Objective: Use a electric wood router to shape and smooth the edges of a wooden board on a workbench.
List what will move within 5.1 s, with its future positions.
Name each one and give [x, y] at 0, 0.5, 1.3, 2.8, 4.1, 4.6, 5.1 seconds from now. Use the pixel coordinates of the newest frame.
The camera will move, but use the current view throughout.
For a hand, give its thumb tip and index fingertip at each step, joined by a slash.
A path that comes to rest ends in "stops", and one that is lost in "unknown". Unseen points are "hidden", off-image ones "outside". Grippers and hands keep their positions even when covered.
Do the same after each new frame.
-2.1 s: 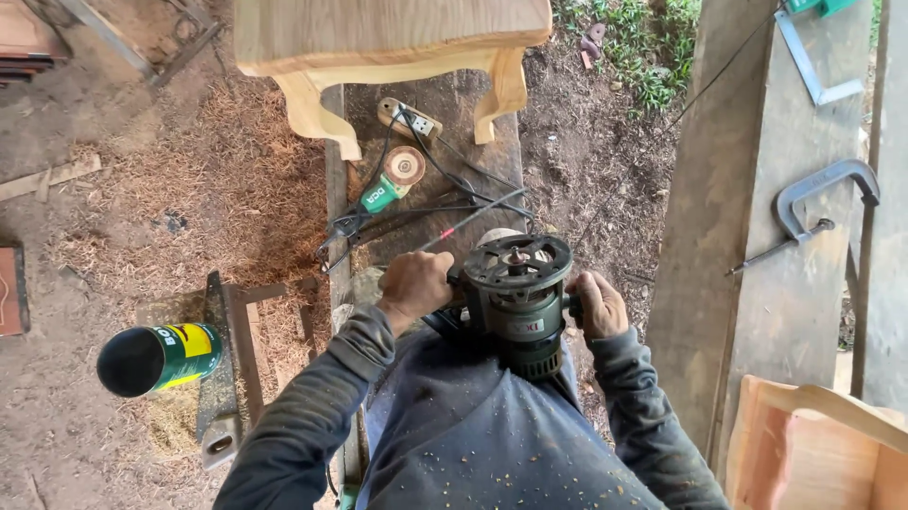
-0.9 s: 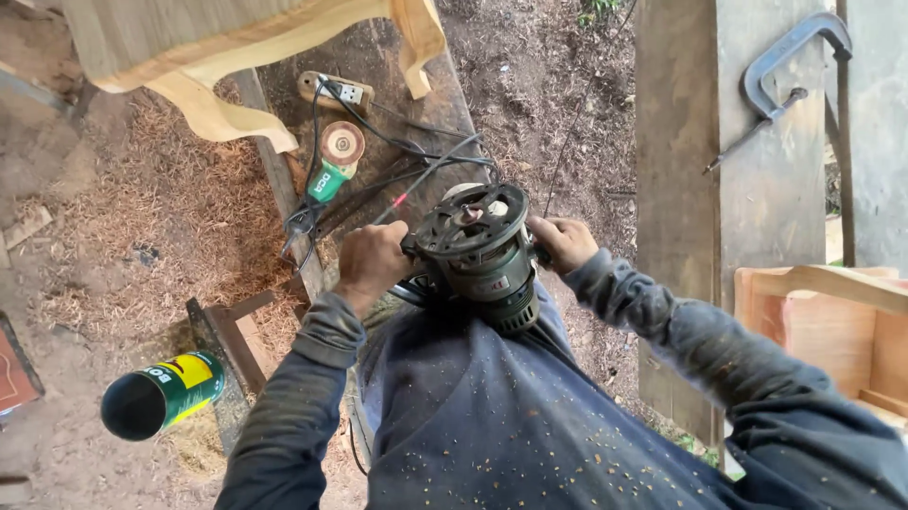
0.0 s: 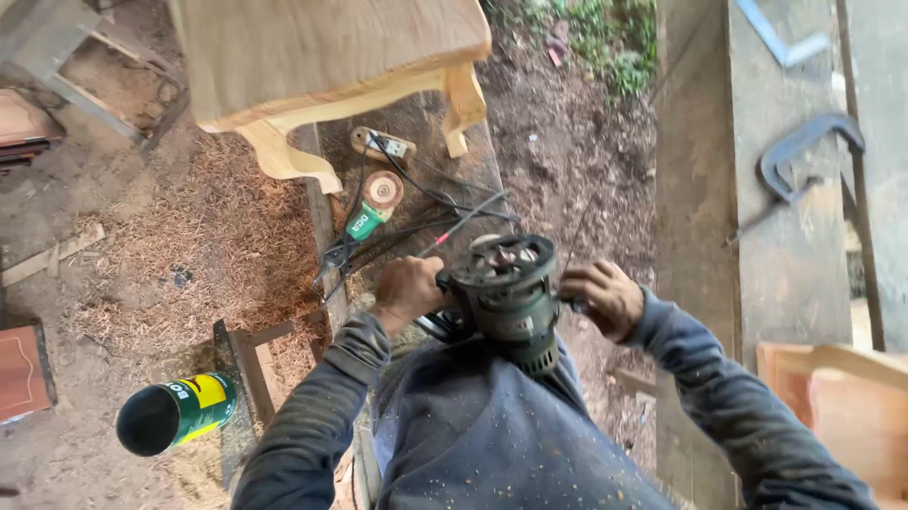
green and black electric wood router: [508, 300] [513, 298] [514, 302] [514, 303] [513, 294] [484, 330] [496, 294]
left hand: [457, 276]/[435, 282] [448, 275]/[434, 282] [437, 281]/[438, 281] [435, 274]/[435, 280] [450, 298]/[444, 293] [433, 372]/[438, 340] [441, 349]/[456, 341]
right hand: [571, 309]/[560, 292] [572, 311]/[558, 289] [535, 333]/[538, 300] [588, 302]/[591, 268] unknown

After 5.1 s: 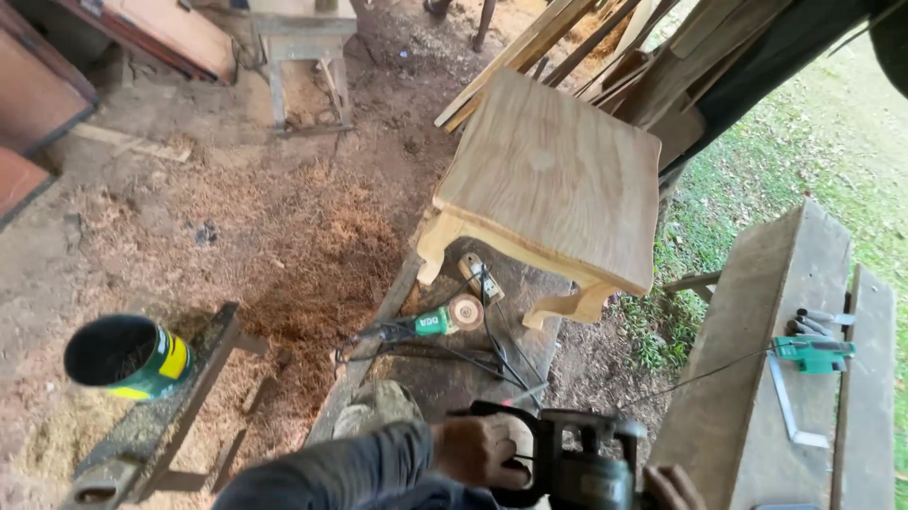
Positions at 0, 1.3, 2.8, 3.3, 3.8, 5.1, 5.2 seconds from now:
green and black electric wood router: [582, 462] [423, 166] [455, 114] [458, 113] [457, 115] [457, 131] [457, 131]
left hand: [499, 472]/[519, 475] [410, 227]/[402, 216] [448, 171]/[447, 167] [450, 173]/[448, 169] [450, 178]/[449, 172] [451, 188]/[448, 183] [449, 189]/[446, 184]

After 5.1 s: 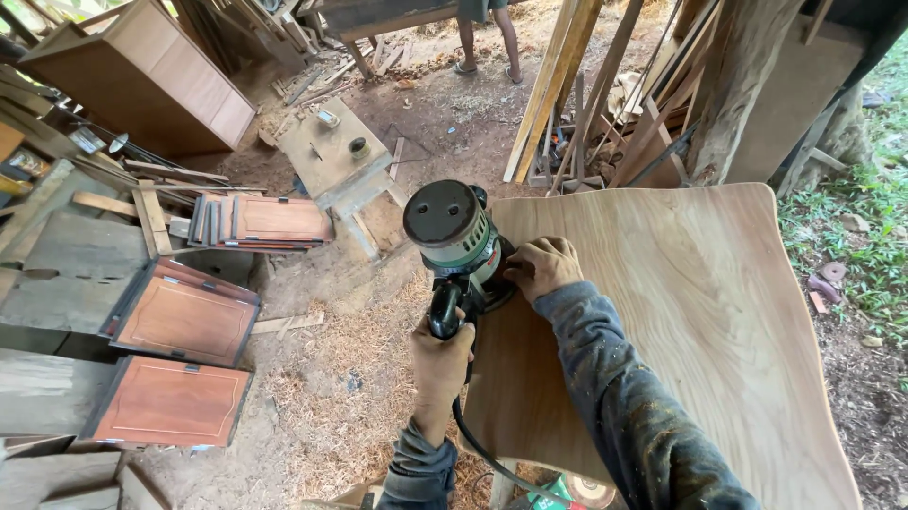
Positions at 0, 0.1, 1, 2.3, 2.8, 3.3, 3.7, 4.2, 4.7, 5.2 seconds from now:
green and black electric wood router: [457, 248] [457, 248] [451, 257] [453, 272] [448, 290] [445, 302] [443, 307] [441, 312] stops
left hand: [469, 326]/[465, 321] [468, 328]/[464, 322] [465, 338]/[460, 331] [466, 360]/[461, 352] [465, 382]/[461, 374] [463, 395]/[457, 386] [462, 401]/[457, 392] [465, 406]/[458, 396] [471, 412]/[462, 402] [472, 415]/[464, 406]
right hand: [510, 274]/[513, 259] [510, 276]/[513, 261] [506, 284]/[509, 268] [510, 301]/[513, 287] [509, 319]/[512, 304] [507, 328]/[511, 313] [507, 332]/[510, 314] stops

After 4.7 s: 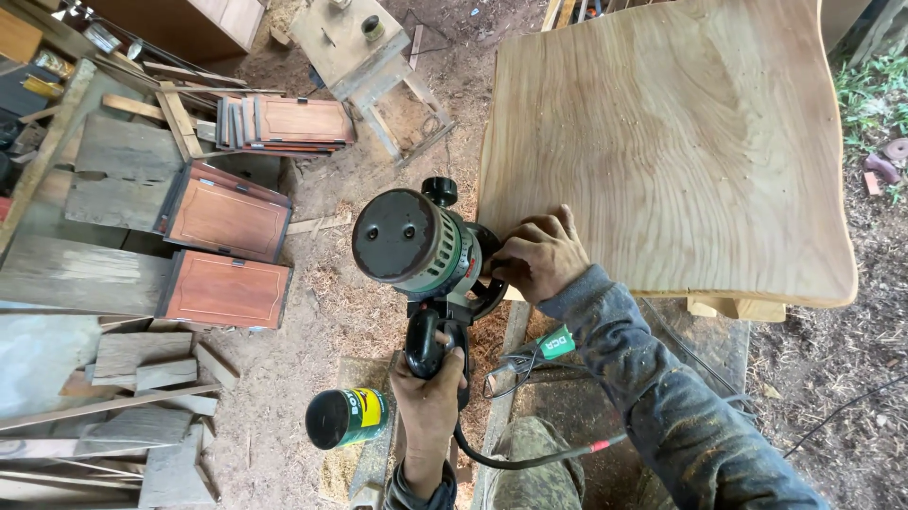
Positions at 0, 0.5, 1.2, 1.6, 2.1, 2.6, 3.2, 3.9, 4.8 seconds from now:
green and black electric wood router: [423, 256] [424, 257] [431, 262] [439, 262] [450, 261] [455, 261] [477, 264] [511, 252] [512, 268]
left hand: [459, 353]/[450, 343] [460, 356]/[451, 347] [467, 361]/[459, 354] [474, 364]/[468, 358] [483, 367]/[477, 362] [485, 371]/[475, 360] [503, 372]/[495, 364] [512, 382]/[507, 357] [519, 382]/[511, 349]
right hand: [498, 275]/[499, 256] [498, 277]/[503, 257] [508, 280]/[510, 264] [517, 281]/[519, 266] [529, 285]/[534, 268] [538, 288]/[542, 269] [553, 286]/[554, 266] [570, 289]/[569, 273] [587, 228]/[580, 206]

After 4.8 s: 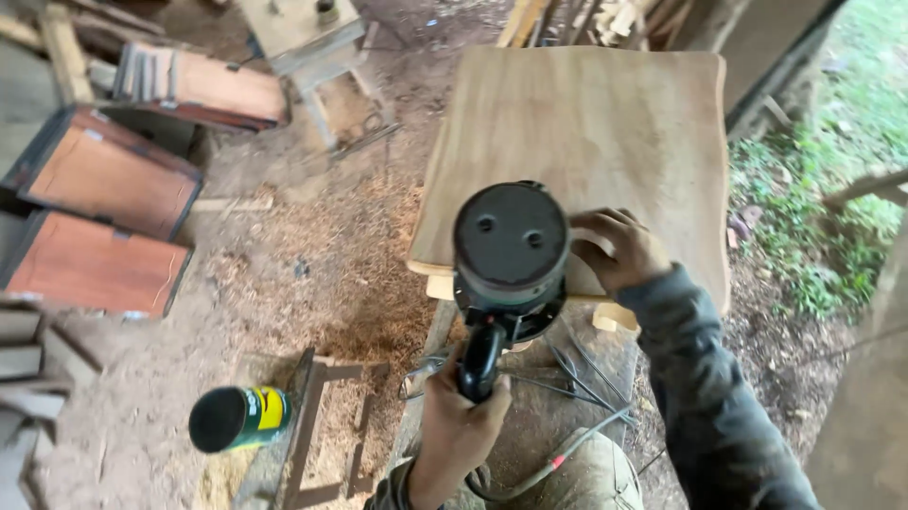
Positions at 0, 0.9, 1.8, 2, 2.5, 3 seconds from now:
green and black electric wood router: [509, 269] [522, 281] [531, 283] [539, 283] [552, 285] [568, 285]
left hand: [506, 381]/[499, 349] [504, 394]/[501, 378] [512, 402]/[510, 385] [519, 402]/[516, 386] [527, 401]/[525, 386] [536, 401]/[535, 384]
right hand: [576, 243]/[572, 222] [558, 219]/[541, 202] [578, 227]/[561, 206] [587, 228]/[567, 207] [602, 231]/[580, 211] [623, 236]/[599, 209]

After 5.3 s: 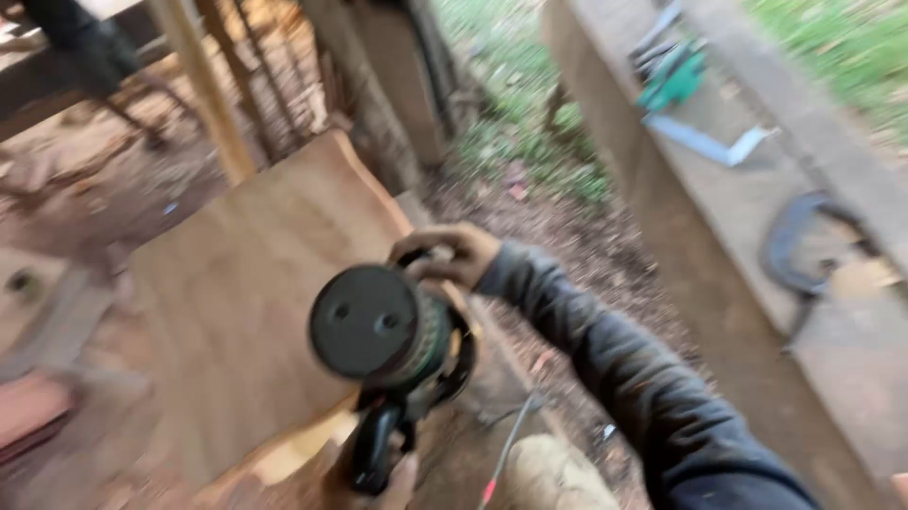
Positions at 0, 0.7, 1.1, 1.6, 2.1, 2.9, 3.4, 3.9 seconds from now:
green and black electric wood router: [393, 340] [410, 334] [417, 332] [419, 335] [424, 329] [413, 313] [410, 303] [406, 293]
right hand: [410, 268]/[394, 255] [435, 269]/[418, 255] [444, 267]/[427, 251] [447, 269]/[431, 254] [447, 261]/[432, 246] [438, 247]/[424, 231] [435, 237]/[421, 223] [433, 231]/[420, 219]

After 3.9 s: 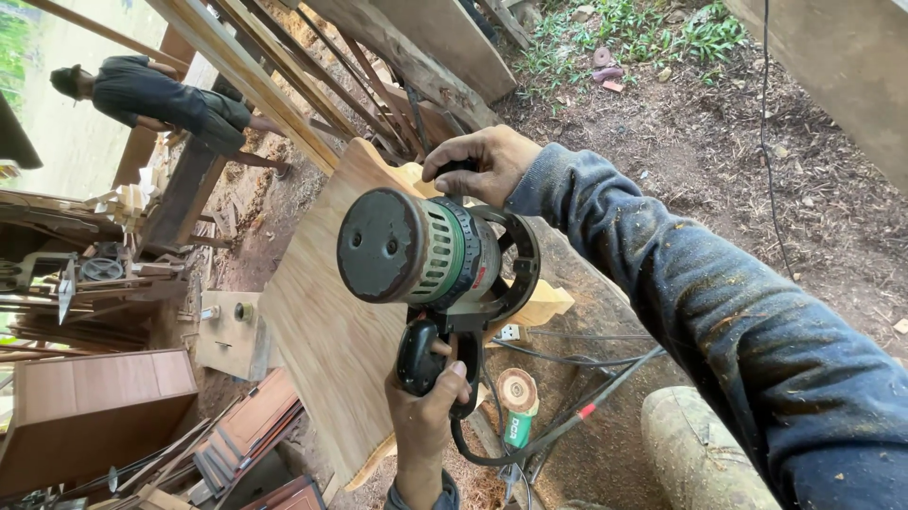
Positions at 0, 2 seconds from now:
green and black electric wood router: [433, 259] [431, 196]
left hand: [455, 366]/[449, 352] [436, 289]/[432, 280]

